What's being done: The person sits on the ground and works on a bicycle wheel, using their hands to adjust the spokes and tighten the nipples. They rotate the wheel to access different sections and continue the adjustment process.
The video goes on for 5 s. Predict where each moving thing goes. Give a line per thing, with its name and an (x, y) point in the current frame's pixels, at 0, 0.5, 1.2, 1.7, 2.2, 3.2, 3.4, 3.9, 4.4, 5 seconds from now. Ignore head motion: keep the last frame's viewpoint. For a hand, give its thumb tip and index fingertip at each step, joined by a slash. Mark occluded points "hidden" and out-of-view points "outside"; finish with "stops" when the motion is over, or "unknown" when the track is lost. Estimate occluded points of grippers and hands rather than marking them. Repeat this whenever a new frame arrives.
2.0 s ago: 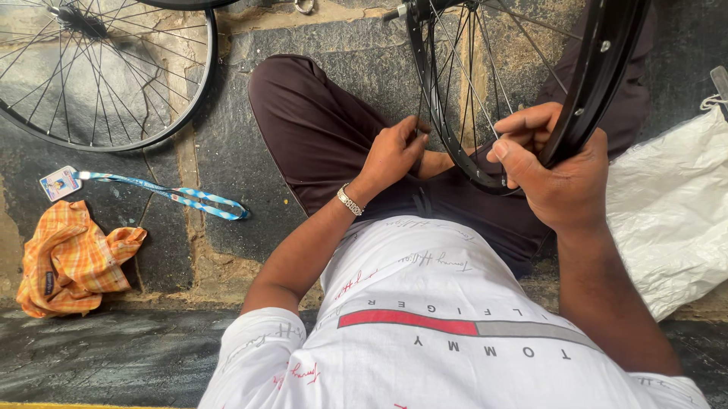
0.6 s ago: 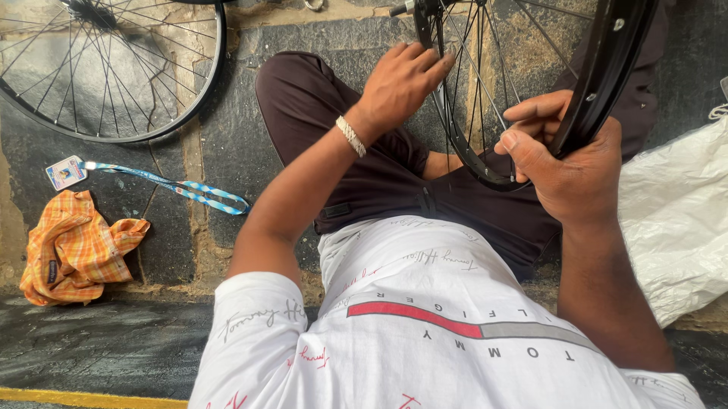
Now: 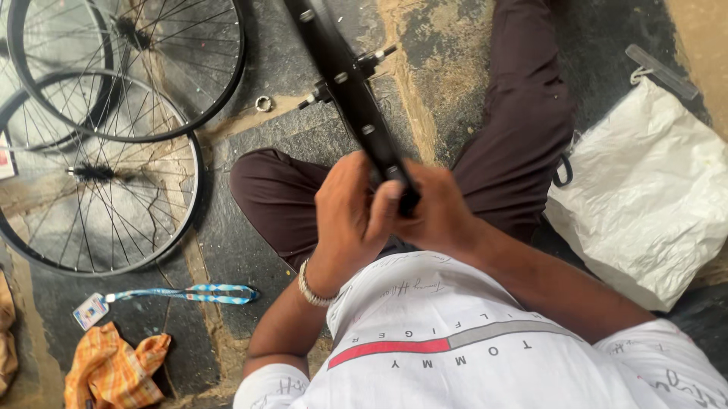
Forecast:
black spoked bicycle wheel: (347, 85) (361, 63) (384, 46) (348, 79) (323, 101) (338, 78) (351, 50) (415, 68) (422, 71) (499, 72)
left hand: (399, 180)/(386, 162) (353, 160)/(363, 153) (309, 127)/(316, 120) unknown
right hand: (373, 210)/(383, 183) (403, 236)/(408, 175) (558, 24)/(557, 11) unknown

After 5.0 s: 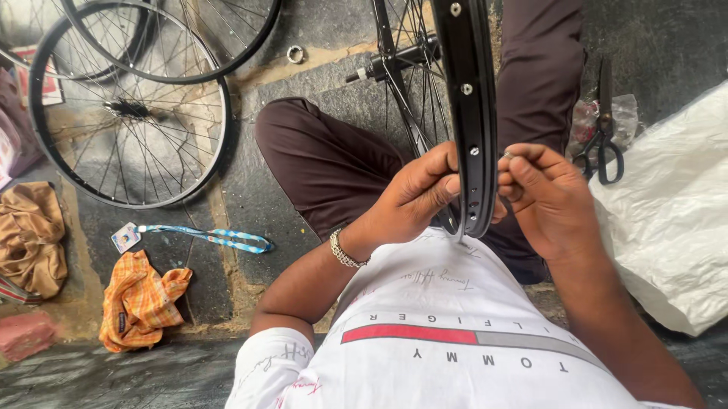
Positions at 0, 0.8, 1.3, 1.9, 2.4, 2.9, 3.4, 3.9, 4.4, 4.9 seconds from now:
black spoked bicycle wheel: (444, 85) (430, 77) (425, 76) (428, 83) (425, 66) (427, 76) (438, 118) (441, 121) (429, 103) (431, 94)
left hand: (452, 184)/(467, 187) (448, 172)/(455, 178) (451, 176)/(460, 181) (462, 174)/(465, 178) (458, 178)/(461, 183) (457, 179)/(457, 181) (452, 179)/(466, 177) (452, 172)/(467, 164) (447, 156)/(465, 162) (457, 166)/(483, 152)
right hand: (523, 161)/(514, 154) (467, 199)/(483, 186) (460, 199)/(477, 187) (478, 187)/(485, 181) (464, 196)/(477, 189) (469, 195)/(474, 189) (467, 200)/(481, 184) (467, 198)/(481, 182) (458, 188)/(476, 176) (465, 189)/(477, 180)

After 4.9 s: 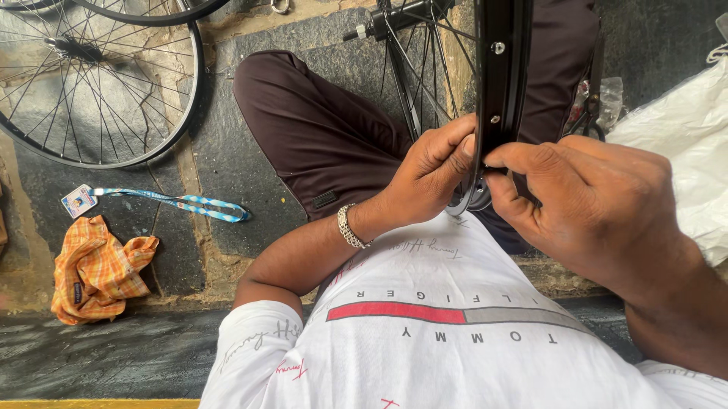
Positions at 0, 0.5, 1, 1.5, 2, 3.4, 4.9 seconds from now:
black spoked bicycle wheel: (461, 62) (456, 56) (456, 51) (457, 47) (466, 47) (446, 48) (458, 45)
left hand: (475, 146)/(502, 133) (466, 140)/(490, 155) (479, 144)/(485, 159) (480, 142)/(491, 149) (477, 151)/(501, 145) (473, 166)/(487, 160) (466, 160)/(486, 156)
right hand: (490, 171)/(507, 161) (536, 141)/(547, 133) (483, 201)/(475, 196) (472, 197)/(472, 203) (507, 154)/(509, 168) (545, 36)/(546, 31) (477, 180)/(495, 175)

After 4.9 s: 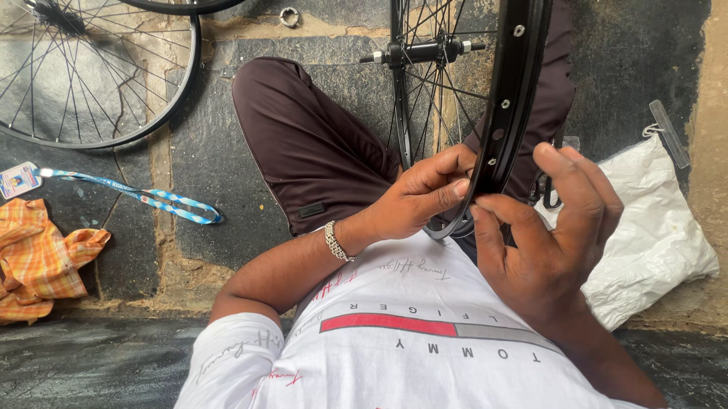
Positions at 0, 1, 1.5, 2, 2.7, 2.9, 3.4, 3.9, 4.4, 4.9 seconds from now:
black spoked bicycle wheel: (469, 80) (460, 68) (465, 69) (457, 83) (455, 83) (457, 85) (448, 85) (475, 84) (465, 84) (469, 92)
left hand: (464, 187)/(482, 185) (461, 196)/(486, 183) (461, 189)/(478, 185) (460, 183)/(485, 174) (463, 176)/(479, 193) (452, 191)/(481, 168) (461, 176)/(475, 193) (489, 188)/(502, 196) (470, 197)/(501, 198) (469, 204)/(508, 188)
right hand: (474, 207)/(491, 204) (475, 211)/(488, 201) (475, 209)/(493, 198) (471, 206)/(482, 200) (470, 207)/(485, 200) (467, 214)/(484, 203) (467, 213)/(483, 206) (467, 241)/(519, 194) (467, 245)/(493, 175) (469, 247)/(488, 177)

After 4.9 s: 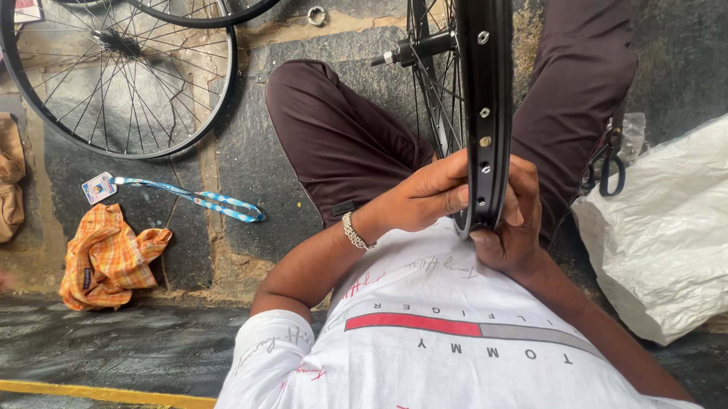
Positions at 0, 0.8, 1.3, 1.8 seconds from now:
black spoked bicycle wheel: (464, 80) (494, 65) (519, 52) (522, 69)
left hand: (464, 194)/(508, 177) (512, 153)/(516, 166) (465, 77)/(439, 39) (462, 101)/(459, 107)
right hand: (472, 239)/(492, 166) (478, 216)/(499, 178) (488, 170)/(498, 158) (496, 163)/(508, 143)

